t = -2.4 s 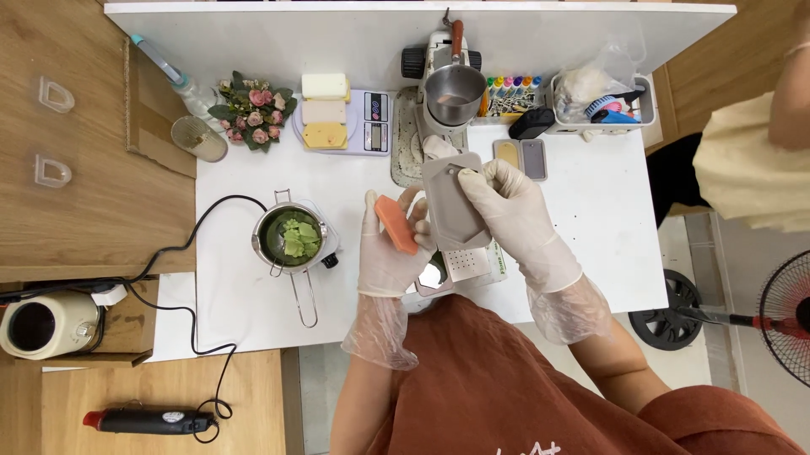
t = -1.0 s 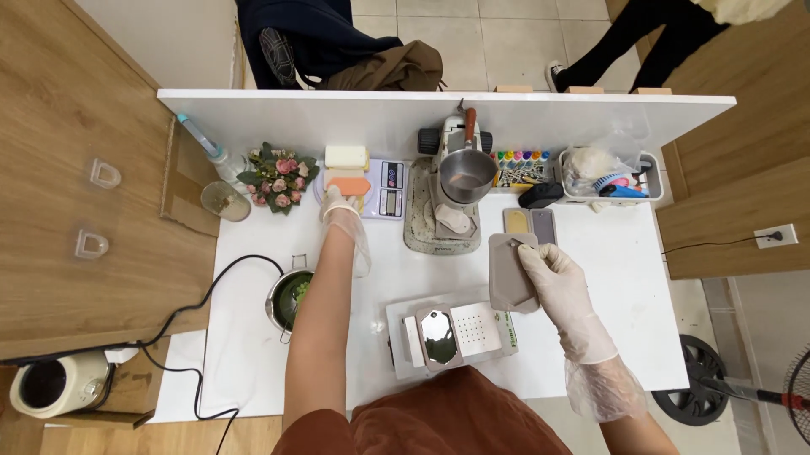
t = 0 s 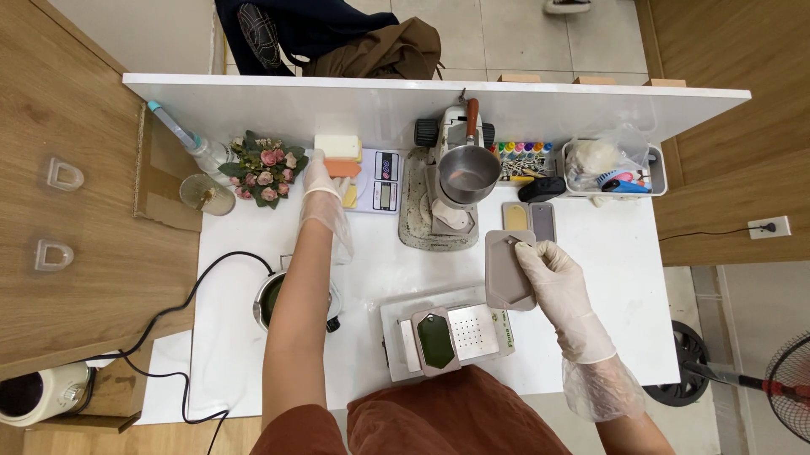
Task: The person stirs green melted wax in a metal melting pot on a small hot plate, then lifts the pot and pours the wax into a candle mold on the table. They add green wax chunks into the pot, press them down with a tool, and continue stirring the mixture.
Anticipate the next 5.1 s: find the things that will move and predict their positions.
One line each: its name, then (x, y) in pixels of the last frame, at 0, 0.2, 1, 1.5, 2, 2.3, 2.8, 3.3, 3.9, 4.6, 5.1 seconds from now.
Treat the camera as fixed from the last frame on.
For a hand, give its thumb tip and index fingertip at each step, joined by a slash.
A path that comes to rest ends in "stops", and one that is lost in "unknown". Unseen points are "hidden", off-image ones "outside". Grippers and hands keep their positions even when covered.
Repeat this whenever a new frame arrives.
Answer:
grey hexagonal silicone mold: (510, 269) (508, 272) (508, 275) (507, 271) (500, 265) (486, 275) (394, 305) (354, 342) (305, 393) (238, 317) (239, 316)
yellow-handled craft knife: hidden hidden hidden hidden hidden (568, 299) (566, 287) (564, 280) (598, 244) (268, 362) (273, 356)
left hand: (319, 149)/(329, 154) (316, 150)/(322, 161) (350, 186)/(299, 173) (357, 188)/(303, 174) (370, 160)/(346, 154) (464, 258)/(466, 253) (365, 296)/(398, 278) (300, 371)/(336, 315) (265, 419)/(290, 356) (218, 309)/(231, 279) (219, 306)/(236, 279)
right hand: (522, 248)/(527, 269) (519, 251)/(522, 270) (518, 253)/(518, 268) (518, 250)/(519, 268) (513, 245)/(511, 261) (508, 253)/(496, 261) (547, 252)/(544, 255) (562, 291)/(568, 283) (602, 254)/(598, 248) (291, 391)/(273, 358) (292, 386)/(276, 352)

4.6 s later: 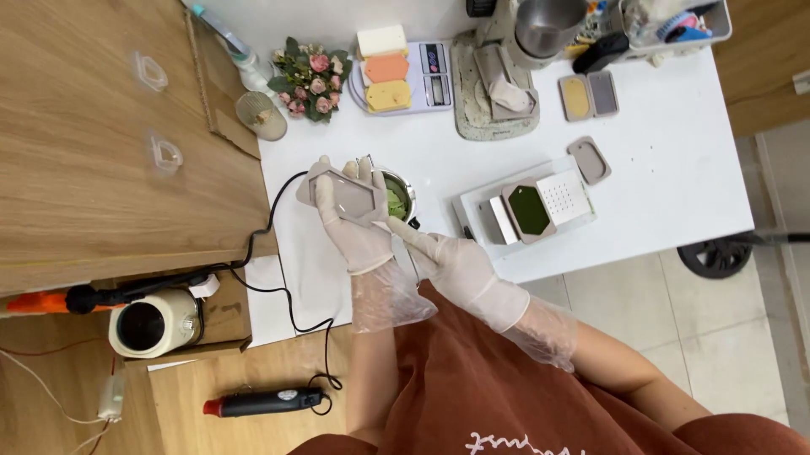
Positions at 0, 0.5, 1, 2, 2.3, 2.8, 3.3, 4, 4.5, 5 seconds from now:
grey hexagonal silicone mold: (343, 196) (345, 193) (346, 197) (344, 199) (338, 202) stops
yellow-handled craft knife: (390, 226) (387, 228) (389, 222) (395, 233) (382, 232) (383, 228) (384, 225) (382, 220) (378, 218) (378, 210)
left hand: (327, 184)/(325, 163) (328, 181)/(330, 160) (332, 187)/(336, 169) (329, 185)/(328, 163) (320, 193)/(323, 167) (346, 188)/(328, 172) (344, 192)/(323, 177) (346, 193)/(330, 183) (346, 192)/(331, 183) (349, 190)/(340, 180)
right hand: (414, 255)/(393, 221) (408, 257)/(389, 223) (411, 251)/(391, 216) (417, 258)/(399, 222) (402, 260)/(384, 225) (411, 254)/(387, 219) (403, 248)/(386, 215) (401, 244)/(381, 209) (398, 239)/(377, 205) (399, 231)/(378, 198)

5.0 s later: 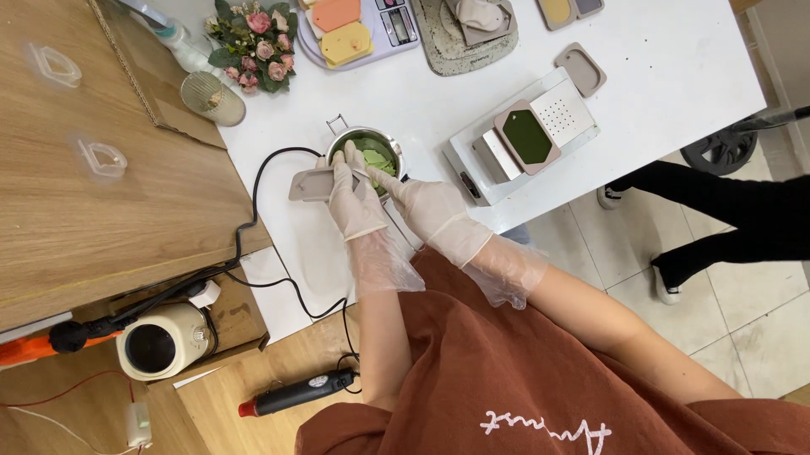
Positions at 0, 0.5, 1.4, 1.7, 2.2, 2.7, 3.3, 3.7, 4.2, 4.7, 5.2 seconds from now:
grey hexagonal silicone mold: (325, 185) (327, 183) (330, 178) (328, 177) (336, 173) (331, 170) (333, 176) (335, 179) (335, 174) (332, 173) (295, 202)
yellow-handled craft knife: (372, 178) (373, 180) (374, 169) (372, 170) (378, 163) (373, 190) (375, 182) (379, 178) (376, 178) (374, 178) (408, 172)
left hand: (337, 163)/(326, 155) (339, 161)/(330, 155) (343, 162)/(341, 153) (344, 161)/(342, 147) (352, 159)/(350, 146) (335, 157)/(338, 140) (340, 163)/(337, 146) (339, 164)/(336, 147) (341, 159)/(337, 145) (341, 161)/(342, 142) (297, 185)/(315, 172)
right hand: (398, 197)/(370, 166) (396, 201)/(369, 169) (399, 192)/(374, 163) (408, 195)/(375, 164) (400, 186)/(378, 153) (406, 215)/(372, 181) (408, 205)/(375, 172) (401, 201)/(377, 171) (398, 197)/(376, 166) (403, 197)/(371, 169) (415, 174)/(420, 172)

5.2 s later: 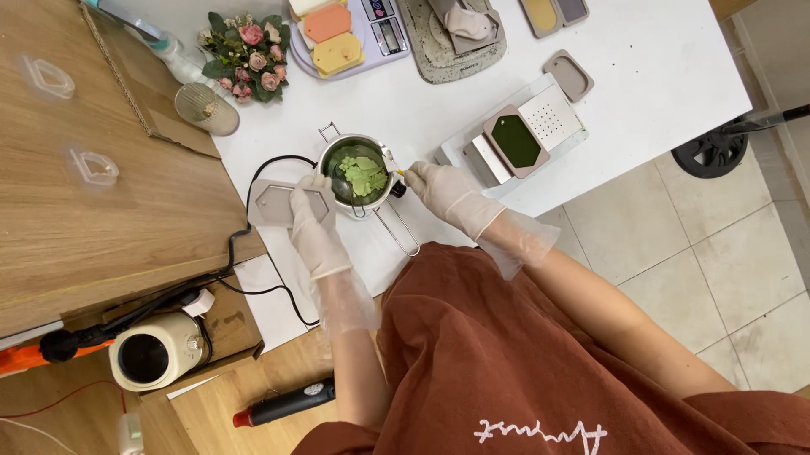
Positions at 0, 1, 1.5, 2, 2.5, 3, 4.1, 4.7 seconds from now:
grey hexagonal silicone mold: (290, 205) (384, 218) (383, 216) (382, 217) (379, 226) (307, 196) (314, 175) (314, 178)
yellow-handled craft knife: (401, 173) (395, 184) (398, 184) (428, 189) (434, 188) (389, 185) (371, 182) (374, 183)
left hand: (291, 188)/(309, 175) (384, 208)/(397, 202) (383, 208)/(394, 200) (385, 208)/(396, 203) (378, 216)/(392, 210) (305, 182)/(308, 158) (334, 157)/(309, 142) (331, 159)/(311, 144)
right hand: (409, 174)/(414, 173) (426, 196)/(389, 175) (437, 191)/(390, 168) (439, 199)/(430, 174) (443, 198)/(438, 177) (425, 206)/(395, 165) (402, 204)/(369, 171) (404, 207)/(374, 173)

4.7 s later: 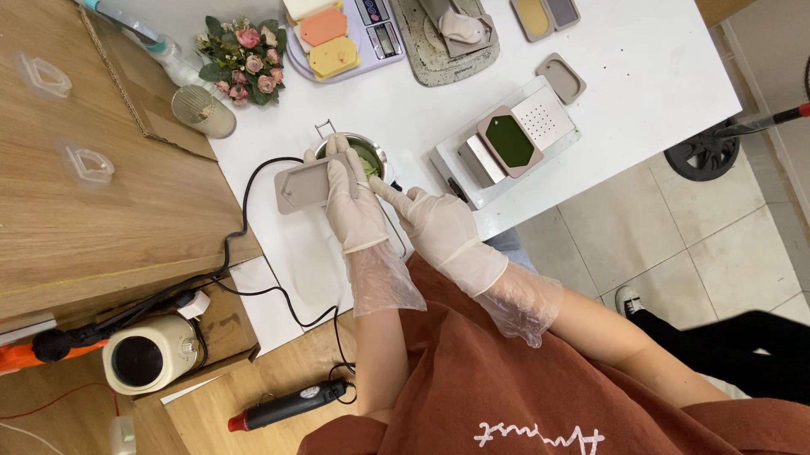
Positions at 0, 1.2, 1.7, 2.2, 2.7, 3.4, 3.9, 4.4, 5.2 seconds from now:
grey hexagonal silicone mold: (315, 183) (315, 187) (315, 188) (320, 187) (324, 188) (335, 189) (334, 191) (326, 194) (321, 192)
yellow-handled craft knife: (375, 188) (372, 183) (373, 180) (372, 185) (373, 173) (381, 170) (375, 183) (377, 176) (369, 185)
left hand: (332, 164)/(312, 150) (334, 166)/(312, 152) (335, 168)/(314, 154) (337, 168)/(321, 153) (343, 168)/(326, 152) (353, 170)/(340, 154) (348, 173)/(339, 156) (342, 178)/(335, 159) (351, 184)/(342, 160)
right hand: (404, 212)/(374, 178) (401, 205)/(371, 172) (402, 204)/(371, 169) (404, 207)/(373, 174) (403, 200)/(373, 162) (410, 195)/(379, 156) (403, 206)/(373, 171) (403, 199)/(377, 165) (404, 203)/(367, 173)

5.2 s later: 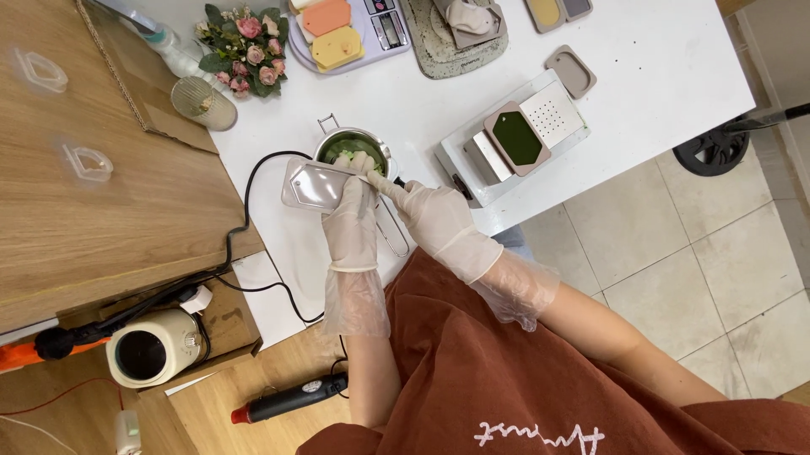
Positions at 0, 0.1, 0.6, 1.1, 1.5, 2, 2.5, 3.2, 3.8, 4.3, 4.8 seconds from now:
grey hexagonal silicone mold: (323, 187) (324, 187) (324, 188) (325, 189) (327, 187) (319, 195) (341, 267) (391, 213) (374, 232) stops
yellow-handled craft knife: (372, 181) (373, 177) (376, 177) (377, 178) (377, 177) (384, 173) (393, 190) (417, 168) (408, 170) (383, 188) (395, 190)
left hand: (353, 180)/(344, 154) (354, 180)/(345, 155) (355, 179)/(346, 157) (355, 182)/(347, 157) (355, 184)/(351, 162) (343, 190)/(340, 166) (363, 268)/(370, 262) (405, 214)/(415, 210) (387, 223)/(400, 217) (386, 217)/(398, 211) (384, 216)/(394, 209)
right hand: (407, 200)/(369, 169) (405, 198)/(370, 166) (407, 200)/(375, 167) (408, 198)/(376, 168) (405, 199)/(374, 168) (405, 194)/(383, 164) (402, 195)/(384, 171) (421, 169)/(423, 149) (409, 177)/(409, 172) (392, 206)/(377, 177) (423, 208)/(392, 179)

